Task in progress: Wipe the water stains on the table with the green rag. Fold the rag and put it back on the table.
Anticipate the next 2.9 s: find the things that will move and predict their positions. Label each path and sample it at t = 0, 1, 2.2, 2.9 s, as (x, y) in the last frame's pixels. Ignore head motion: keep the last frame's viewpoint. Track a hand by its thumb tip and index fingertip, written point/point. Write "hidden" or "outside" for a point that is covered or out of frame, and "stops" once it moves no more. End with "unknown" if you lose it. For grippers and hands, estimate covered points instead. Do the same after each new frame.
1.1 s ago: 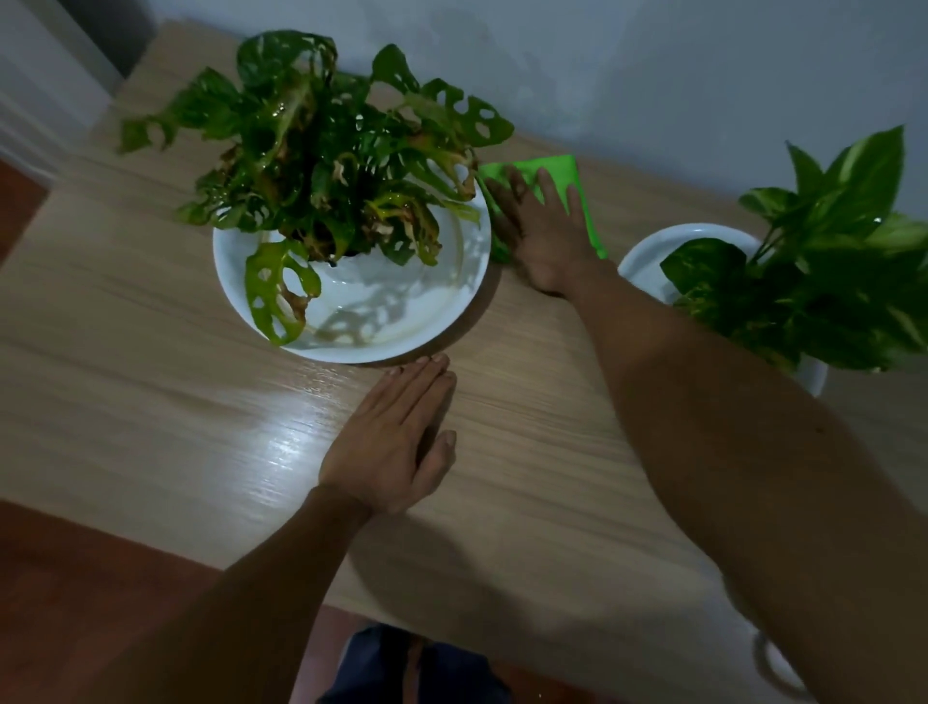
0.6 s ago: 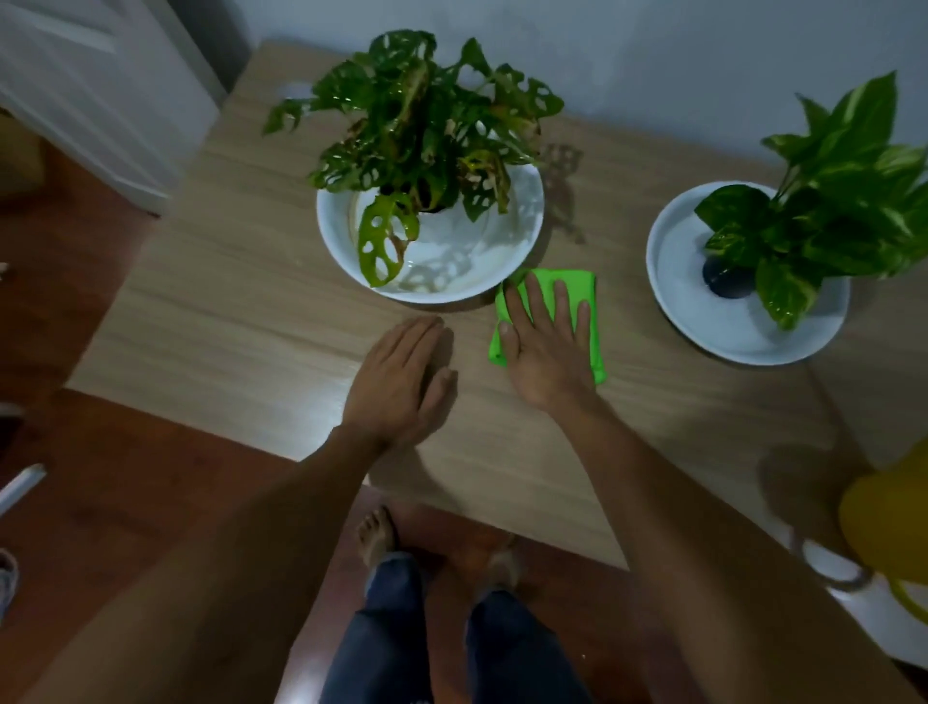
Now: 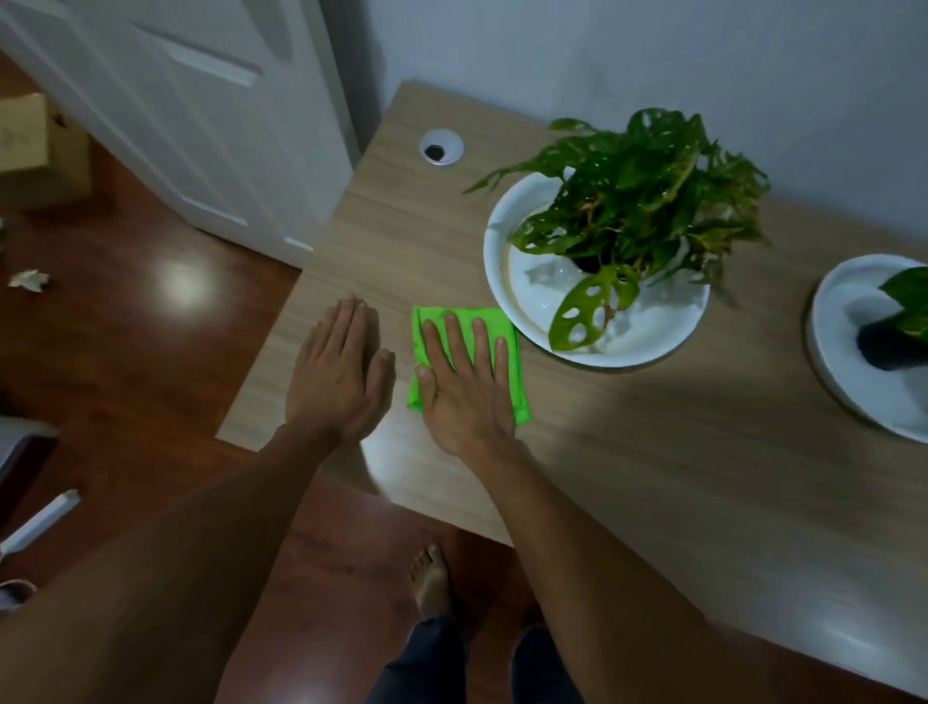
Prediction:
green rag: (468, 363) (442, 230) (884, 579) (924, 571)
left hand: (381, 350)/(358, 306) (356, 335)/(341, 291) (851, 520)/(861, 548) (902, 542)/(898, 541)
right hand: (427, 367)/(435, 325) (403, 227)/(426, 192) outside/(868, 523) outside

